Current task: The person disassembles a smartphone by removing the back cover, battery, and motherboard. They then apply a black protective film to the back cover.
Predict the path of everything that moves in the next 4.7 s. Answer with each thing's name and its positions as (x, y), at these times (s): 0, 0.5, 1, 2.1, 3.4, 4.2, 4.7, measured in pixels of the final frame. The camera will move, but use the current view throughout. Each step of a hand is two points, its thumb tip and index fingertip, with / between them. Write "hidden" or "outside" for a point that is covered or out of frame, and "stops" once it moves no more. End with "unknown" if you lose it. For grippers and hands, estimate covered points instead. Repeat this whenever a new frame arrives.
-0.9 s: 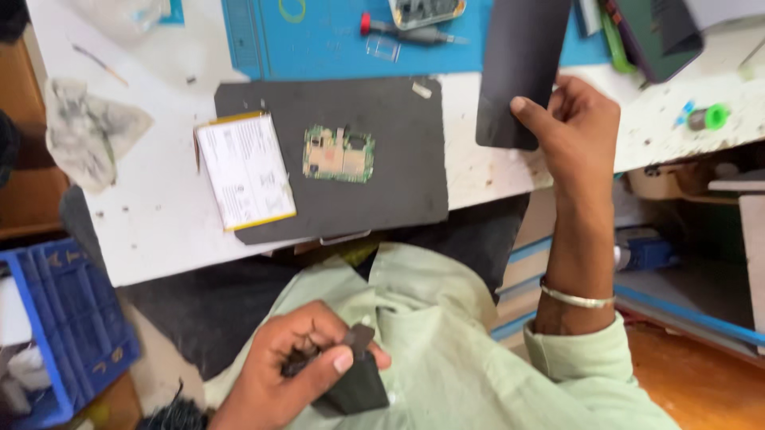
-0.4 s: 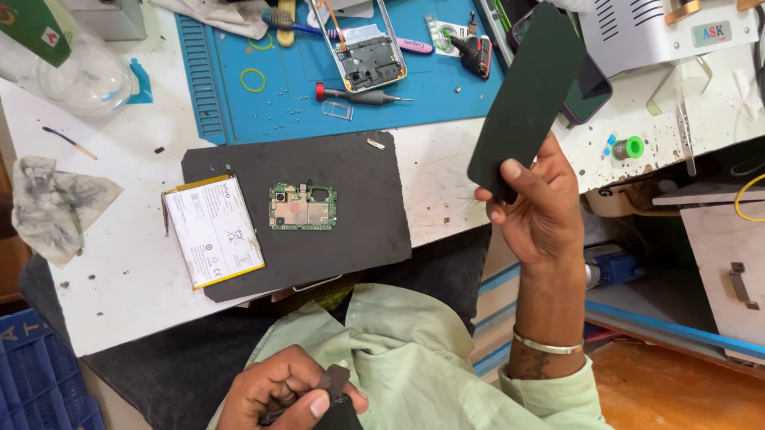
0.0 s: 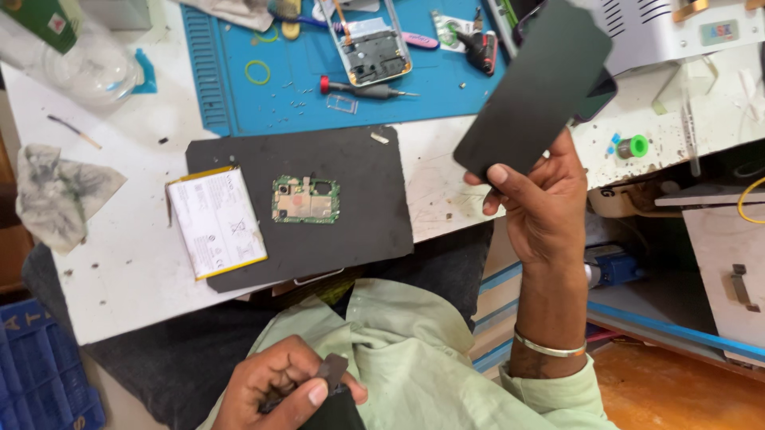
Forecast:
black film sheet with gold lettering: (534, 93) (499, 248) (442, 208) (417, 270) (414, 290) (431, 328) (431, 329)
black phone display panel with flex cable: (333, 411) (330, 419) (324, 425) (297, 408) stops
left hand: (319, 380)/(319, 388) (321, 378)/(325, 386) (320, 380)/(321, 387) (296, 362)/(295, 367) (295, 365)/(294, 363) (302, 366)/(294, 358) (305, 374)/(299, 365)
right hand: (497, 168)/(518, 120) (470, 193)/(476, 186) (469, 172)/(479, 131) (365, 334)/(366, 316) (363, 349)/(367, 338) (359, 360)/(356, 344) (358, 364)/(355, 350)

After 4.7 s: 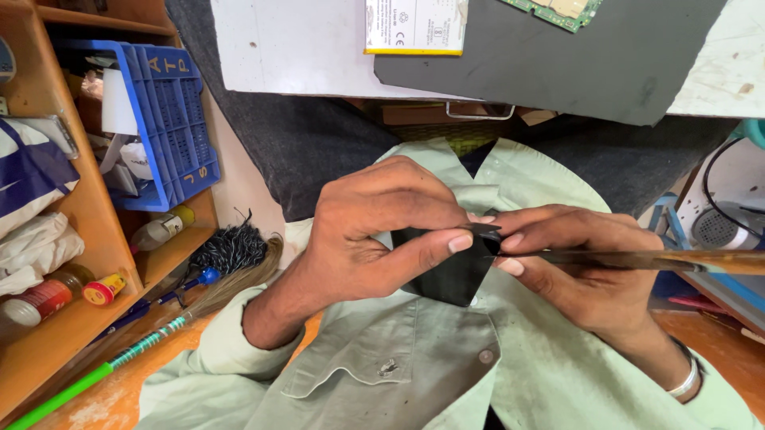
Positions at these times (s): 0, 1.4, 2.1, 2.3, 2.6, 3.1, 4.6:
black film sheet with gold lettering: (655, 260) (651, 299) (641, 277) (628, 273) (631, 257) (655, 256) (586, 403)
black phone display panel with flex cable: (451, 271) (457, 279) (455, 288) (452, 291) (451, 292) (445, 283) (435, 312)
left hand: (464, 241)/(463, 228) (458, 258)/(441, 243) (467, 281)/(438, 256) (474, 280)/(458, 244) (485, 271)/(476, 241) (484, 294)/(448, 282) (485, 334)/(451, 317)
right hand: (512, 257)/(516, 240) (499, 264)/(509, 252) (504, 276)/(517, 261) (514, 265)/(527, 253) (524, 251)/(529, 241) (567, 257)/(570, 249) (558, 355)/(537, 306)

